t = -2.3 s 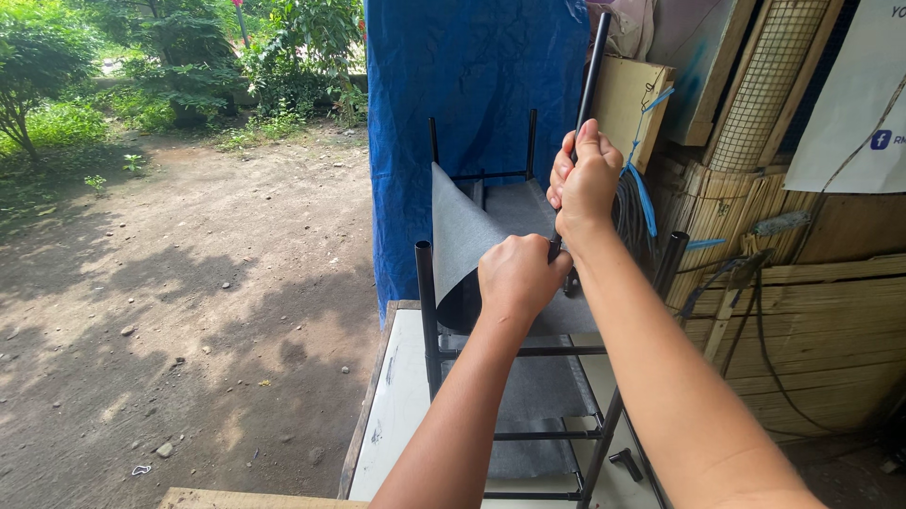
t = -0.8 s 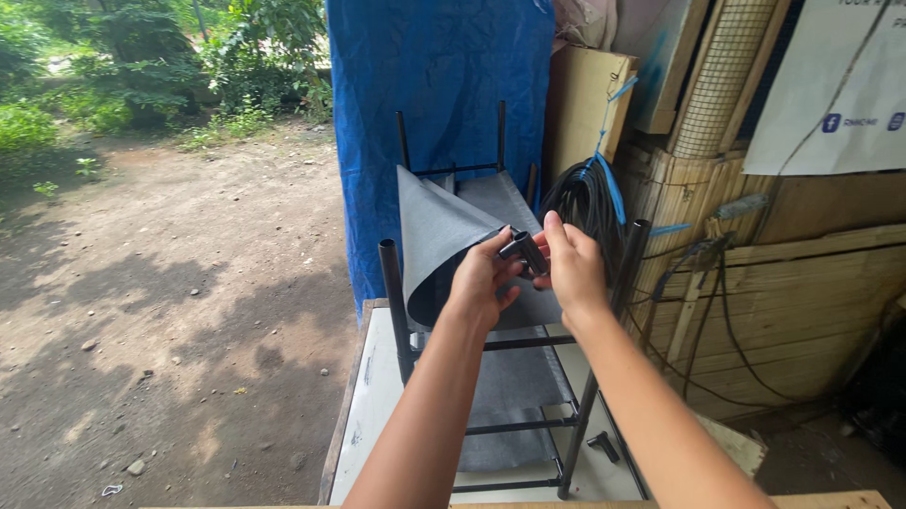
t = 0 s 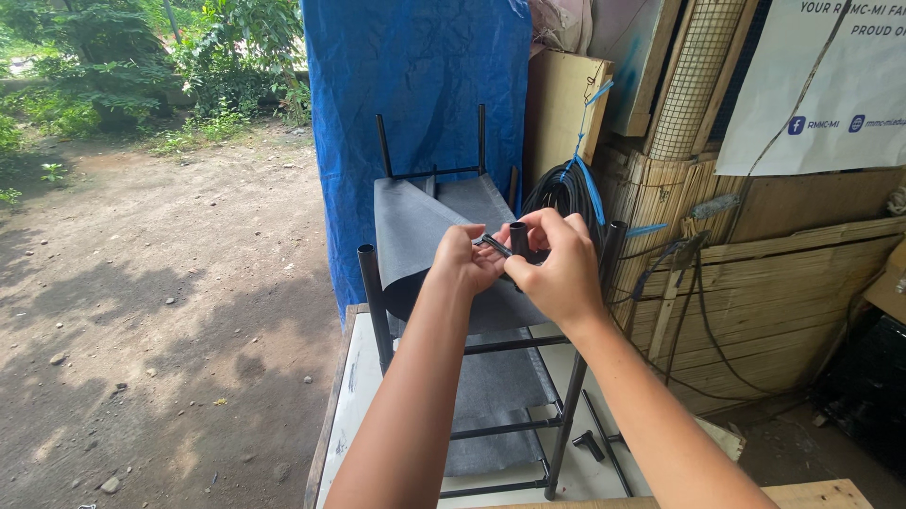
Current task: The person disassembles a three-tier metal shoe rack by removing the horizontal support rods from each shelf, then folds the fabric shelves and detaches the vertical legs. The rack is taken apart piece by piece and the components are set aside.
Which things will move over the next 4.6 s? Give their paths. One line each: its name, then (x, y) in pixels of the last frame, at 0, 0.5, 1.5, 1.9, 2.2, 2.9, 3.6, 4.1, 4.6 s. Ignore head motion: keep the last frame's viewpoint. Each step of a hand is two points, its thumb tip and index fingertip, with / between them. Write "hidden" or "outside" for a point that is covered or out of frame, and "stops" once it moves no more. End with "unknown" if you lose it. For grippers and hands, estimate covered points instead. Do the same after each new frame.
short black rod with T-connector: (517, 238) (509, 246) (507, 268) (499, 267) (492, 269) (538, 280) (513, 276) (527, 252) (501, 285)
left hand: (477, 228)/(495, 236) (471, 236)/(469, 241) (471, 229)/(467, 234) (475, 221)/(466, 230) (479, 220)/(470, 231) (483, 221)/(478, 228) (479, 236)/(470, 238) (476, 237)/(470, 240) (479, 246)/(476, 251)
right hand: (514, 253)/(519, 232) (505, 228)/(513, 224) (487, 298)/(490, 243) (474, 284)/(491, 255) (495, 252)/(503, 263) (510, 271)/(515, 288) (507, 295)/(501, 253) (501, 248)/(511, 263) (512, 295)/(488, 263)

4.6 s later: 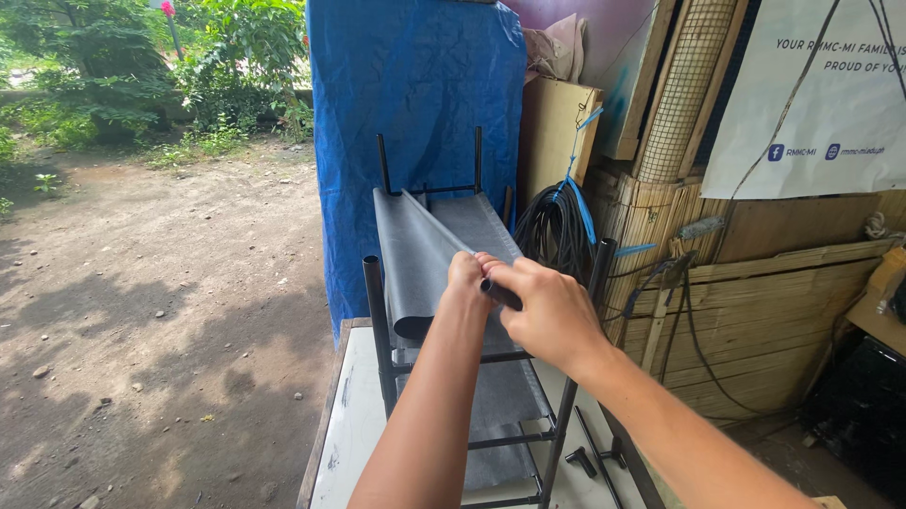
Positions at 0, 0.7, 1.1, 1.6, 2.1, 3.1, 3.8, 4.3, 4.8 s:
gray fabric shelf with support rod: (419, 254) (418, 251) (424, 240) (439, 248) (435, 249) (432, 247) (425, 235) (422, 247) (420, 239)
short black rod with T-connector: (500, 294) (511, 279) (528, 300) (525, 297) (534, 282) (540, 288) (510, 275) (485, 273) (509, 248)
left hand: (478, 259)/(475, 263) (480, 241)/(472, 249) (484, 240)/(493, 252) (503, 255)/(492, 258) (491, 272)/(484, 271) (492, 265)/(486, 264) (467, 261)/(456, 262) (463, 298)/(472, 308) (460, 268)/(420, 266)
right hand: (511, 305)/(488, 273) (534, 263)/(528, 278) (522, 289)/(538, 283) (514, 287)/(532, 282) (505, 329)/(508, 312) (506, 293)/(517, 302) (516, 300)/(532, 288) (495, 302)/(512, 275) (500, 282)/(509, 288)

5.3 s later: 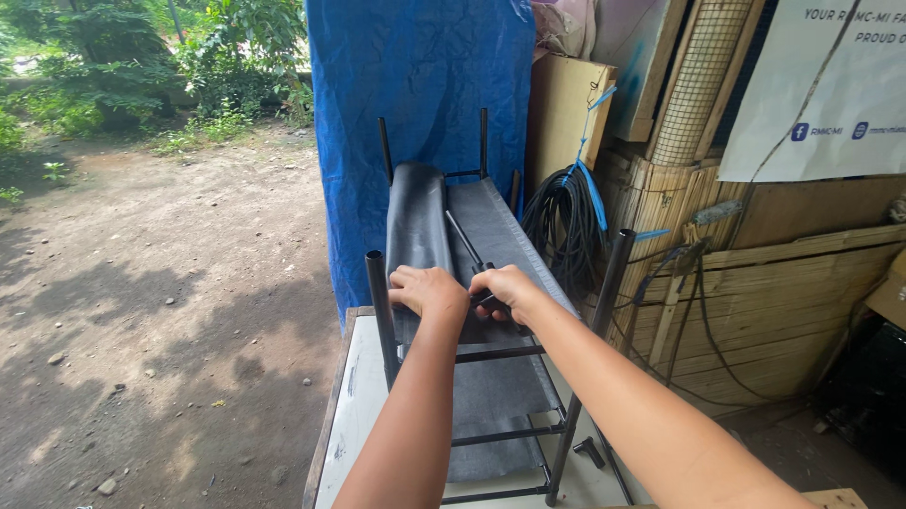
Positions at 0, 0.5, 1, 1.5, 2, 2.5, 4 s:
gray fabric shelf with support rod: (420, 233) (439, 227) (479, 175) (512, 167) (620, 120) (643, 229) (559, 378)
short black rod with T-connector: (469, 247) (491, 234) (537, 238) hidden hidden hidden hidden
left hand: (450, 291)/(424, 288) (455, 276)/(447, 285) (487, 282)/(490, 285) (541, 293)/(550, 293) (542, 211)/(577, 230) (428, 218)/(461, 238) (424, 238)/(459, 254)
right hand: (475, 286)/(476, 291) (475, 265)/(482, 270) (506, 184)/(511, 214) (506, 222)/(516, 211) (609, 138)/(610, 130) (636, 272)/(646, 259) (555, 389)/(571, 376)

